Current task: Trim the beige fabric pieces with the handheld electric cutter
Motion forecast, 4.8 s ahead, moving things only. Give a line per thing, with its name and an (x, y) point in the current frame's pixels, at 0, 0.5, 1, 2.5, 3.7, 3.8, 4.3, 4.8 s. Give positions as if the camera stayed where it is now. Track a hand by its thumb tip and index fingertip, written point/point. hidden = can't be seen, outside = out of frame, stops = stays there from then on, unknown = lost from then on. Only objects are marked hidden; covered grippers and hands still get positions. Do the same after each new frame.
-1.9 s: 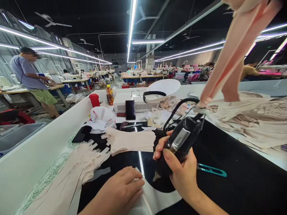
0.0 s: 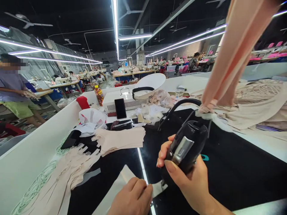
black handheld electric cutter: (184, 150) (184, 149) (172, 149) (157, 146) (198, 120) stops
beige fabric piece: (125, 190) (125, 190) (125, 191) (125, 192) (129, 176) (126, 173) (121, 137) (127, 138)
left hand: (148, 190)/(152, 189) (145, 193)/(152, 190) (142, 196)/(151, 190) (144, 198)/(151, 191) (133, 157)/(131, 148) (127, 154)/(126, 144) (105, 127)/(104, 127) unknown
right hand: (160, 155)/(170, 147) (160, 155)/(169, 147) (151, 153)/(159, 145) (141, 149)/(147, 140) (130, 171)/(125, 175) (128, 170)/(124, 173) (135, 129)/(132, 128) (141, 126)/(141, 122)

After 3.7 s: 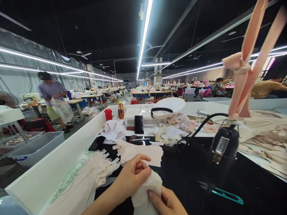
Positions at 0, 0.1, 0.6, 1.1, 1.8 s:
beige fabric piece: (146, 192) (144, 188) (139, 151) (143, 154) (142, 152)
left hand: (153, 172)/(150, 164) (148, 167)/(145, 159) (126, 137)/(124, 138) unknown
right hand: (148, 187)/(140, 193) (146, 185)/(139, 190) (153, 146)/(150, 145) (158, 145)/(158, 140) (146, 161)/(143, 158)

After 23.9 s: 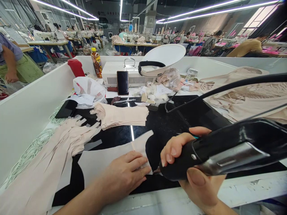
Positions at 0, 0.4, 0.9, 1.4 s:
right hand: (190, 166)/(194, 133) (186, 162)/(192, 131) (186, 162)/(193, 131) (182, 162)/(190, 132)

